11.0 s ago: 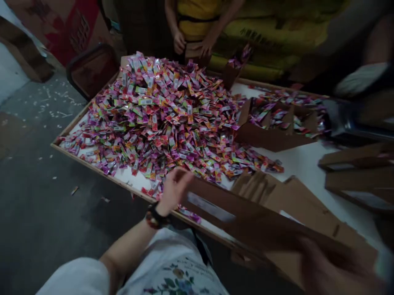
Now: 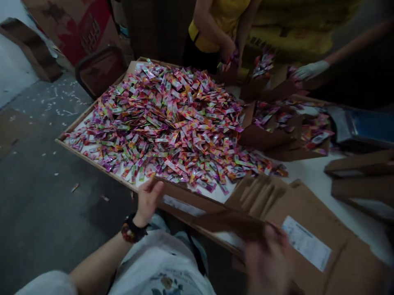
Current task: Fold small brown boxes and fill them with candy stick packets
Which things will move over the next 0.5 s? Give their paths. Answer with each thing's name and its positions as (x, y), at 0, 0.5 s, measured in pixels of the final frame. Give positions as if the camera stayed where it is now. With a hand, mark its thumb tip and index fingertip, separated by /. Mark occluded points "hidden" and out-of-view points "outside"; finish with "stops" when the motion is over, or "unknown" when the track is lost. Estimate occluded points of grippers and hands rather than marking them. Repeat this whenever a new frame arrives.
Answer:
small brown cardboard box with white label: (212, 217) (141, 183)
left hand: (164, 182)/(166, 183) (126, 164)/(131, 164)

